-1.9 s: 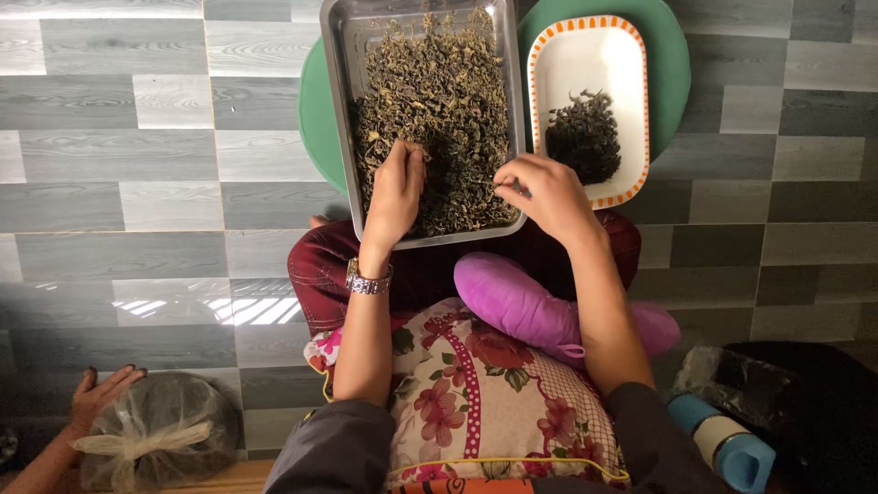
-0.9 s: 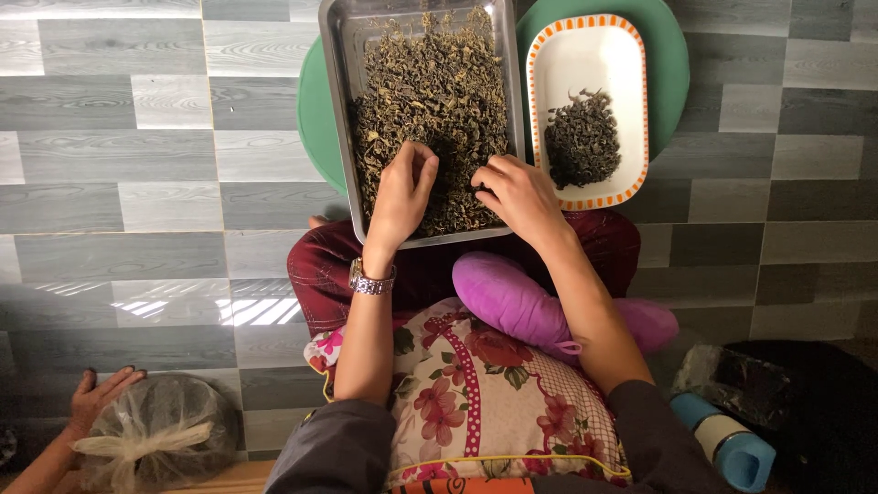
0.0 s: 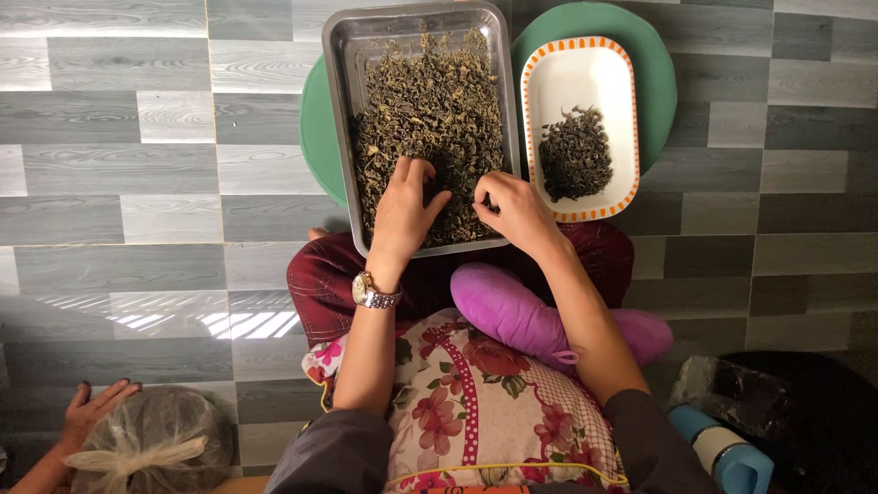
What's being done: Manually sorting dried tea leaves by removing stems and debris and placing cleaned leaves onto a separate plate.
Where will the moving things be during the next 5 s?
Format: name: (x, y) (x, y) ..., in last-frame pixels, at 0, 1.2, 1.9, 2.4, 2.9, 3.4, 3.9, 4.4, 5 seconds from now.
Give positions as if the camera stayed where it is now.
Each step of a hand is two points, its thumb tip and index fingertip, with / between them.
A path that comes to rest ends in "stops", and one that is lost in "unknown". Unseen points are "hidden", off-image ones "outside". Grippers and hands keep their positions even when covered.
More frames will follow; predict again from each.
left hand: (447, 195)/(429, 173) (441, 197)/(435, 182) (448, 201)/(439, 183) (445, 197)/(441, 182) (446, 198)/(438, 178) (437, 186)/(432, 178) (448, 195)/(438, 176) (453, 198)/(447, 174) (457, 191)/(452, 167)
right hand: (476, 204)/(483, 199) (524, 159)/(528, 149) (462, 194)/(458, 164) (460, 192)/(459, 175) (462, 189)/(464, 176) (458, 196)/(461, 176) (461, 197)/(463, 178) (462, 192)/(460, 172) (466, 181)/(467, 172)

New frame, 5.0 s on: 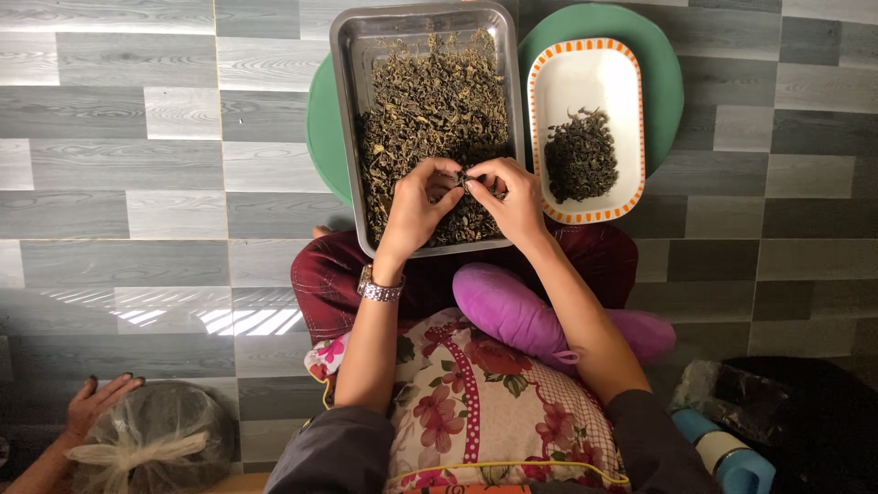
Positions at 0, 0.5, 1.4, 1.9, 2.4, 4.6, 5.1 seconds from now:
left hand: (461, 192)/(457, 168) (457, 189)/(454, 168) (445, 184)/(431, 167) (450, 198)/(442, 179) (443, 187)/(437, 175) unknown
right hand: (471, 183)/(471, 173) (473, 181)/(475, 175) (539, 150)/(547, 156) (468, 185)/(478, 176) (473, 179)/(475, 175) (539, 172)/(545, 175) (538, 174)/(543, 177)

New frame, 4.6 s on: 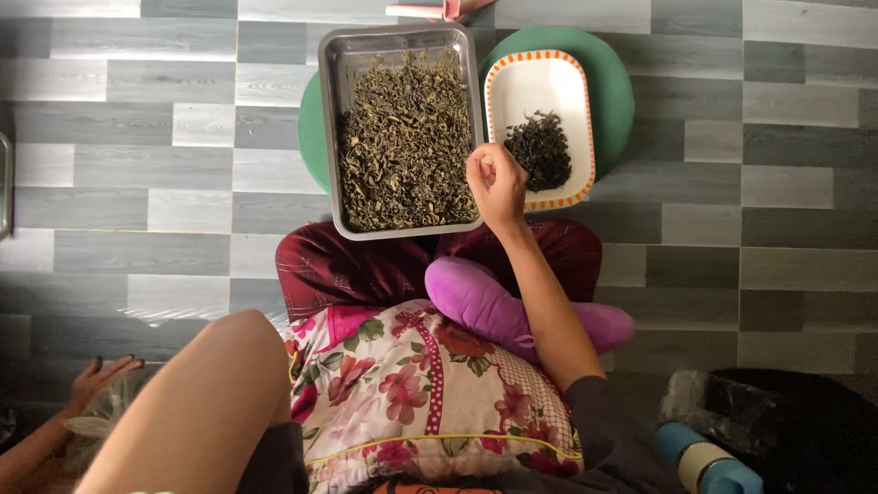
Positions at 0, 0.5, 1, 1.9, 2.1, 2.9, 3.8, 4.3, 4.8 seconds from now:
right hand: (473, 158)/(477, 160) (474, 161)/(478, 163) (474, 176)/(478, 177) (443, 199)/(450, 182) (438, 207)/(443, 177) (441, 189)/(443, 173) (444, 186)/(447, 179) (439, 180)/(434, 158) (441, 178)/(438, 165)

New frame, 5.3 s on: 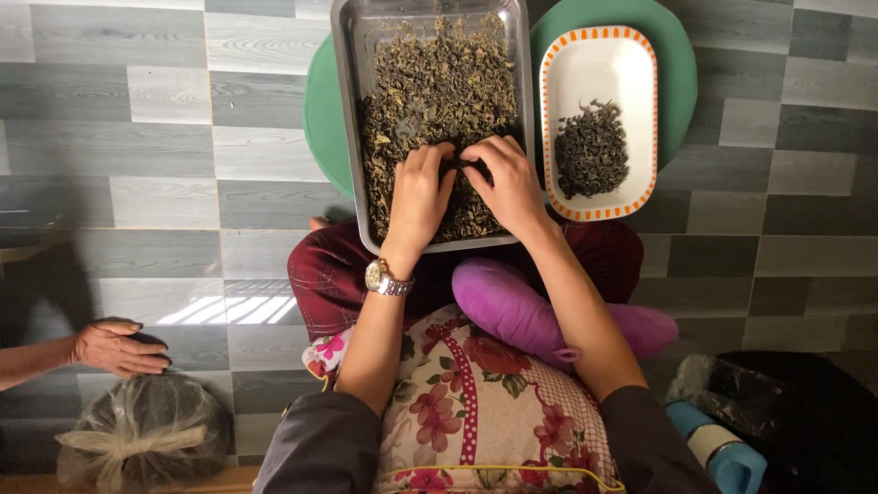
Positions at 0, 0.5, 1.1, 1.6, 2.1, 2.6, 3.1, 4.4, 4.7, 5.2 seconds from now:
left hand: (450, 172)/(449, 146) (455, 172)/(452, 153) (461, 179)/(456, 158) (465, 186)/(463, 159) (446, 159)/(440, 152) (444, 187)/(420, 158) (439, 171)/(427, 156) (460, 168)/(452, 157) (462, 169)/(453, 165) (446, 165)/(432, 155)
right hand: (465, 169)/(467, 156) (470, 168)/(469, 156) (476, 166)/(476, 152) (463, 178)/(466, 175) (512, 150)/(504, 152) (580, 128)/(586, 124) (463, 172)/(467, 148) (469, 168)/(465, 158) (469, 165)/(468, 158) (470, 173)/(481, 157)

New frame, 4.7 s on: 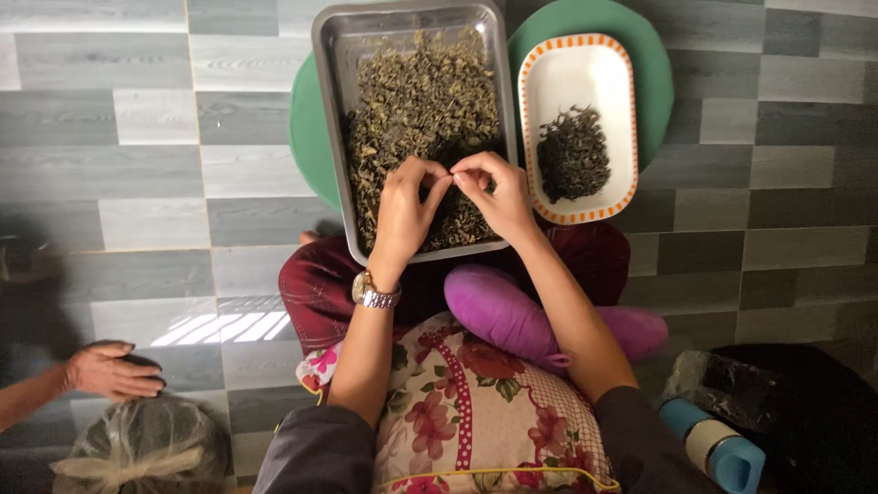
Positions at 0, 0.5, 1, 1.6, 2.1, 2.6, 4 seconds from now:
left hand: (451, 180)/(441, 176) (434, 176)/(420, 167) (432, 217)/(417, 164) (447, 197)/(431, 148) (444, 191)/(431, 148) (441, 188)/(432, 148) (427, 177)/(423, 152)
right hand: (458, 175)/(456, 168) (458, 183)/(469, 167) (450, 211)/(452, 168) (458, 193)/(456, 156) (460, 186)/(458, 157) (465, 182)/(468, 166) (457, 180)/(460, 170)

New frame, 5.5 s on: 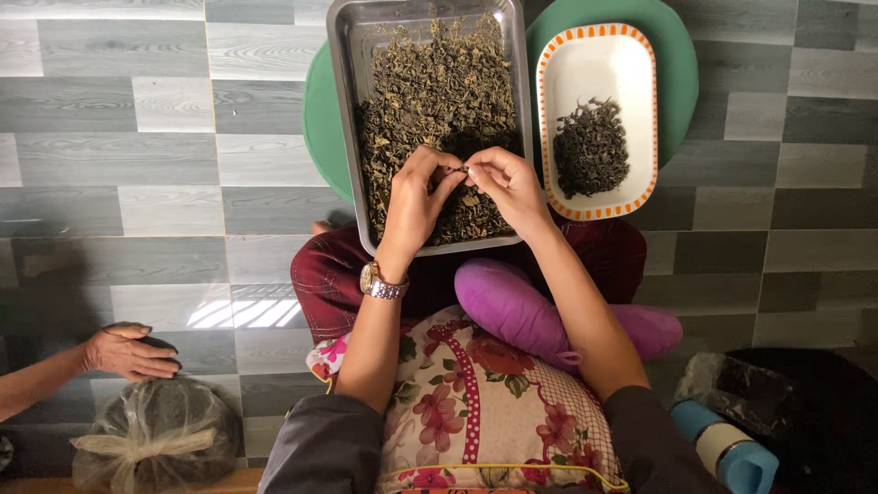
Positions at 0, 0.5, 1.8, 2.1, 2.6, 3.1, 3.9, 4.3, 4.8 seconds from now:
tangled clump of dried tea leaves: (462, 169) (464, 168) (460, 177) (494, 155) hidden hidden hidden hidden hidden
left hand: (463, 177)/(456, 164) (461, 174)/(455, 165) (464, 183)/(450, 174) (455, 172)/(448, 161) (438, 162)/(434, 146) (452, 180)/(439, 149) (459, 187)/(444, 145) (457, 181)/(448, 149) (452, 171)/(447, 151)
right hand: (472, 170)/(467, 166) (469, 173)/(467, 166) (464, 183)/(468, 173) (496, 162)/(500, 153) (598, 122)/(609, 127) (467, 172)/(472, 129) (463, 177)/(461, 147) (464, 177)/(463, 156) (473, 164)/(472, 152)

